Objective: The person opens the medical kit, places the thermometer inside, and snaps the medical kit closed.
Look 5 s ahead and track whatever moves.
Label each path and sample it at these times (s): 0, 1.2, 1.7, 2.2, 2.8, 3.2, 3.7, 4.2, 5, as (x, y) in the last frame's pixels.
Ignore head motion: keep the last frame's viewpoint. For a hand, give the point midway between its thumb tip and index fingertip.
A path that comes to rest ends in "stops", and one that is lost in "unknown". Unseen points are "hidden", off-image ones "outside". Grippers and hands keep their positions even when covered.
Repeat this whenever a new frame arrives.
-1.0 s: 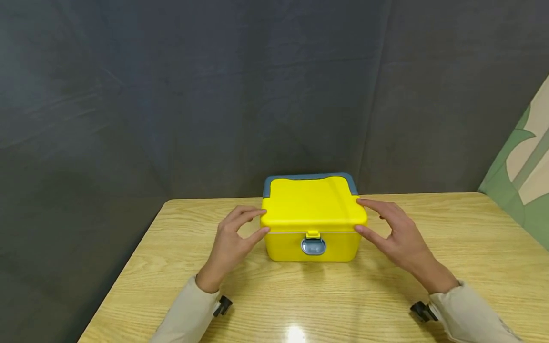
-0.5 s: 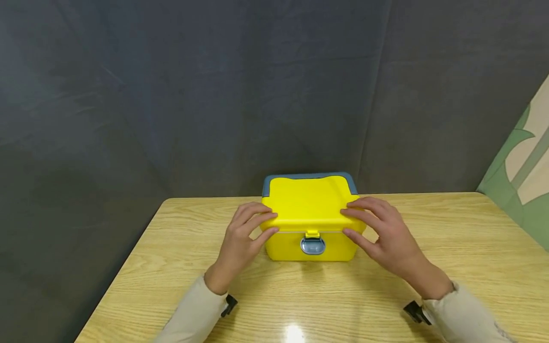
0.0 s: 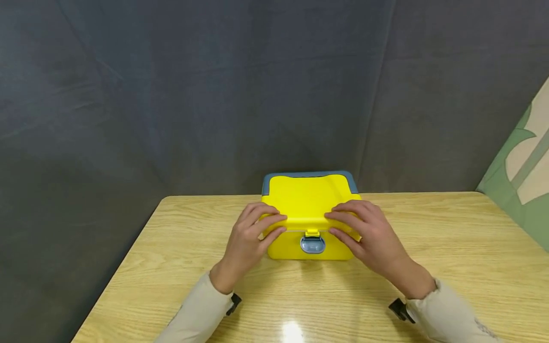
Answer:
right hand: (333, 225) (329, 227) (329, 228) (324, 235) (317, 239) stops

